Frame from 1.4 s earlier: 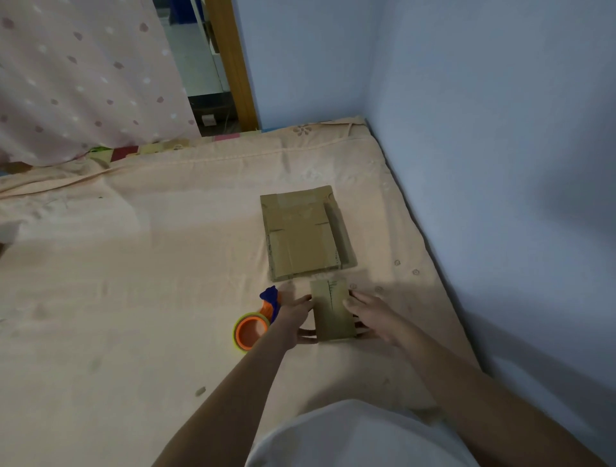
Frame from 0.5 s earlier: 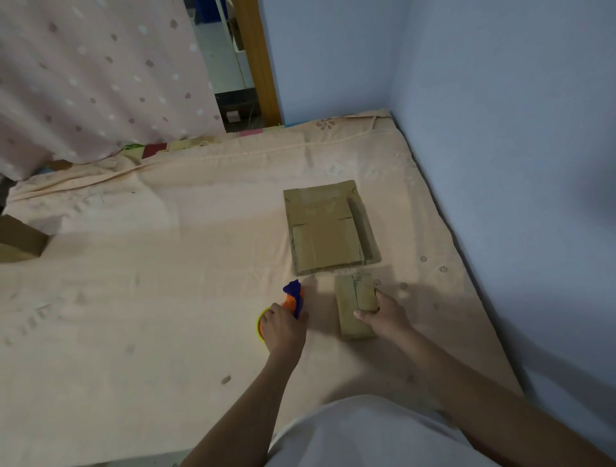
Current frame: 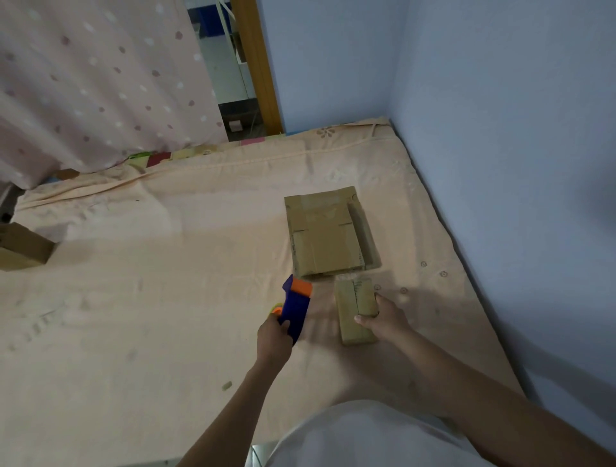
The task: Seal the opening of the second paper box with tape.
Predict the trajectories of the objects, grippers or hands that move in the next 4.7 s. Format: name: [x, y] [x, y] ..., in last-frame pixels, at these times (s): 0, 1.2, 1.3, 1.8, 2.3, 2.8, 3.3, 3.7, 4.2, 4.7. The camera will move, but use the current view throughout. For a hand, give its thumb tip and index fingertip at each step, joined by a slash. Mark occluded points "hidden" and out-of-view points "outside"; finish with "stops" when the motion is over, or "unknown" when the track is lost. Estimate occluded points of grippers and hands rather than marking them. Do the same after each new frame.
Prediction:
blue and orange tape dispenser: [293, 309] [295, 313] [296, 312] [294, 309] [290, 310] [294, 318] [303, 319] [313, 324] [308, 333] [286, 330]
left hand: [282, 324]/[286, 323] [304, 341]/[291, 308] [303, 341]/[292, 308] [297, 338]/[287, 307] [283, 337]/[283, 297] [281, 348]/[289, 304] [285, 351]/[297, 305] [296, 352]/[311, 309] [297, 361]/[307, 323] [272, 354]/[286, 324]
right hand: [353, 317]/[364, 300] [348, 314]/[362, 297] [349, 312]/[369, 292] [349, 308]/[365, 290] [337, 277]/[334, 282] [331, 293]/[324, 295] [338, 298]/[331, 298] [347, 312]/[343, 310] [346, 321]/[341, 318] [339, 330]/[341, 325]

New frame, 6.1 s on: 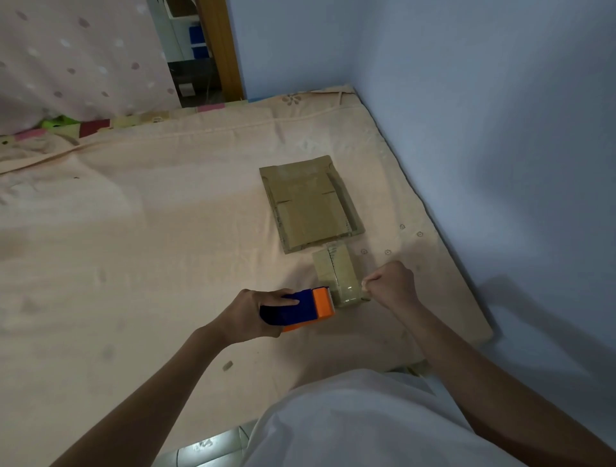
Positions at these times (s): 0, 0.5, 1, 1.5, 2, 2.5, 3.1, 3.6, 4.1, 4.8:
small brown cardboard box: [338, 276] [338, 276] [338, 276] [338, 276] [338, 276] [338, 276] [355, 275] stops
blue and orange tape dispenser: [297, 308] [298, 309] [301, 307] [309, 306] [316, 303] [329, 301] [328, 299] [330, 297] [330, 294] [311, 297]
left hand: [279, 330]/[296, 299] [283, 331]/[298, 300] [285, 331]/[300, 302] [290, 329]/[304, 302] [297, 327]/[312, 300] [311, 322]/[325, 295] [310, 319]/[325, 294] [312, 314]/[327, 291] [313, 312]/[329, 288] [294, 313]/[311, 291]
right hand: [372, 288]/[361, 289] [375, 286]/[364, 291] [374, 285]/[362, 285] [373, 283]/[368, 288] [387, 282]/[381, 286] [377, 284]/[383, 285] [362, 287]/[336, 253] [359, 290]/[336, 261] [356, 293]/[335, 261] [346, 291]/[333, 262]

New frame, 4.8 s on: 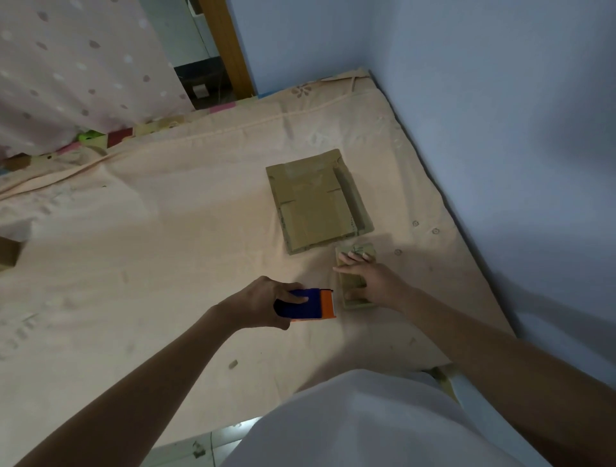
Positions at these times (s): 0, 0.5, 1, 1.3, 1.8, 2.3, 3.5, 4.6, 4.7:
small brown cardboard box: [356, 277] [355, 277] [354, 279] [356, 278] [356, 277] [354, 280] [359, 275] [368, 283] [368, 282]
blue and orange tape dispenser: [304, 304] [300, 303] [299, 302] [303, 303] [277, 302] [282, 295] [287, 305] stops
left hand: [286, 320]/[306, 298] [282, 321]/[302, 297] [283, 320]/[302, 296] [306, 310]/[315, 287] [287, 304]/[285, 292] [310, 310]/[307, 292] [344, 297]/[340, 298] [343, 302]/[347, 278] [345, 304]/[347, 280]
right hand: [346, 296]/[334, 265] [345, 294]/[335, 263] [345, 294]/[334, 263] [347, 292]/[335, 263] [347, 292]/[335, 263] [346, 293]/[333, 264] [360, 278]/[334, 260] [385, 312]/[376, 300] [385, 307]/[377, 290]

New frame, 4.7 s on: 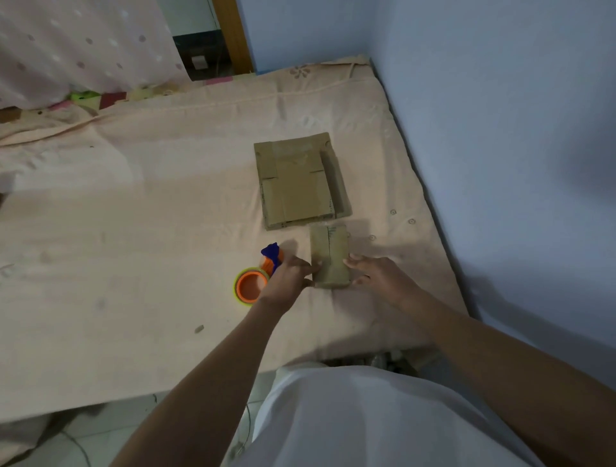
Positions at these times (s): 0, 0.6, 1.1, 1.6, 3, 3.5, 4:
left hand: [312, 279]/[317, 258] [313, 285]/[318, 262] [325, 280]/[319, 260] [321, 281]/[319, 263] [316, 280]/[326, 242] stops
right hand: [349, 286]/[344, 269] [359, 280]/[346, 259] [336, 280]/[341, 251] [334, 266]/[338, 256] [352, 269]/[337, 240] [348, 278]/[334, 242] [348, 277]/[333, 240]

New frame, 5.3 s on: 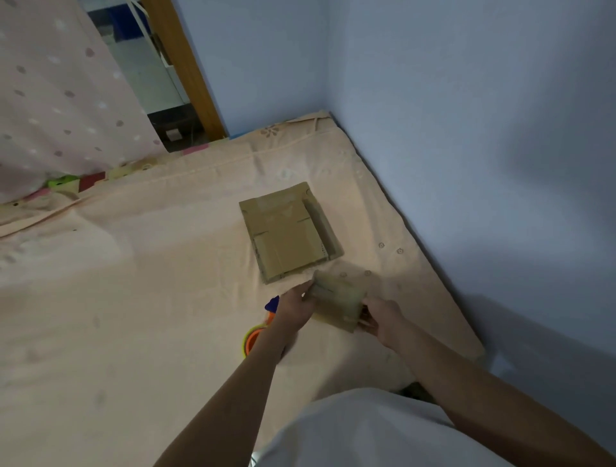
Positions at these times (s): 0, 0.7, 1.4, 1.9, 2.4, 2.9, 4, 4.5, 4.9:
small brown cardboard box: [337, 300] [333, 301] [332, 309] [329, 306] [327, 306] [327, 306] [317, 312] stops
blue and orange tape dispenser: [263, 330] [263, 330] [263, 330] [263, 330] [263, 330] [264, 329] [261, 317] [251, 317] [254, 324]
left hand: [309, 294]/[311, 280] [317, 301]/[298, 280] [313, 309]/[313, 299] [315, 311]/[306, 297] [311, 310]/[305, 300] [281, 344]/[269, 341] [272, 338]/[251, 324] [252, 342]/[237, 324] [249, 353]/[240, 324]
right hand: [358, 305]/[357, 305] [374, 302]/[369, 313] [343, 293]/[333, 298] [333, 307]/[336, 285] [324, 314]/[331, 289] [324, 313]/[332, 293] [323, 301]/[337, 282] [313, 273]/[306, 276] [286, 289]/[284, 293]

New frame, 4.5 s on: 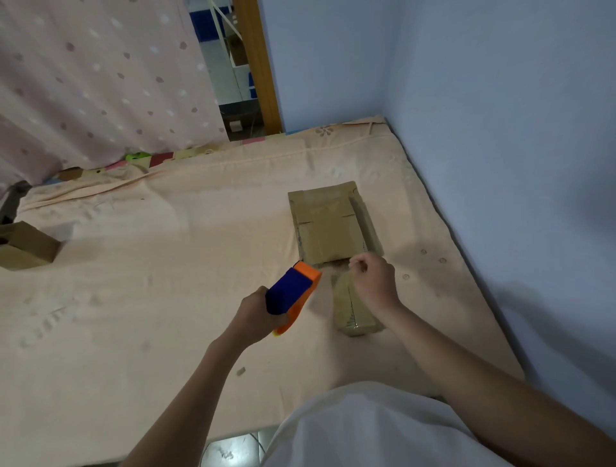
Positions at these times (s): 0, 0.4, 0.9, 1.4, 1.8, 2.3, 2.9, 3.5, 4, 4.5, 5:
blue and orange tape dispenser: [292, 294] [295, 299] [296, 297] [294, 297] [295, 311] [297, 321] [289, 327] [297, 326] stops
left hand: [288, 317]/[277, 299] [286, 325]/[281, 297] [285, 322]/[284, 287] [285, 319]/[293, 285] [285, 332]/[294, 302] [284, 341]/[296, 315] [274, 343]/[287, 320] [283, 344]/[295, 322] stops
right hand: [356, 263]/[348, 265] [328, 273]/[324, 277] [331, 284]/[327, 284] [336, 287]/[330, 290] [338, 302]/[335, 301] [344, 311]/[342, 312] [373, 310]/[373, 316] stops

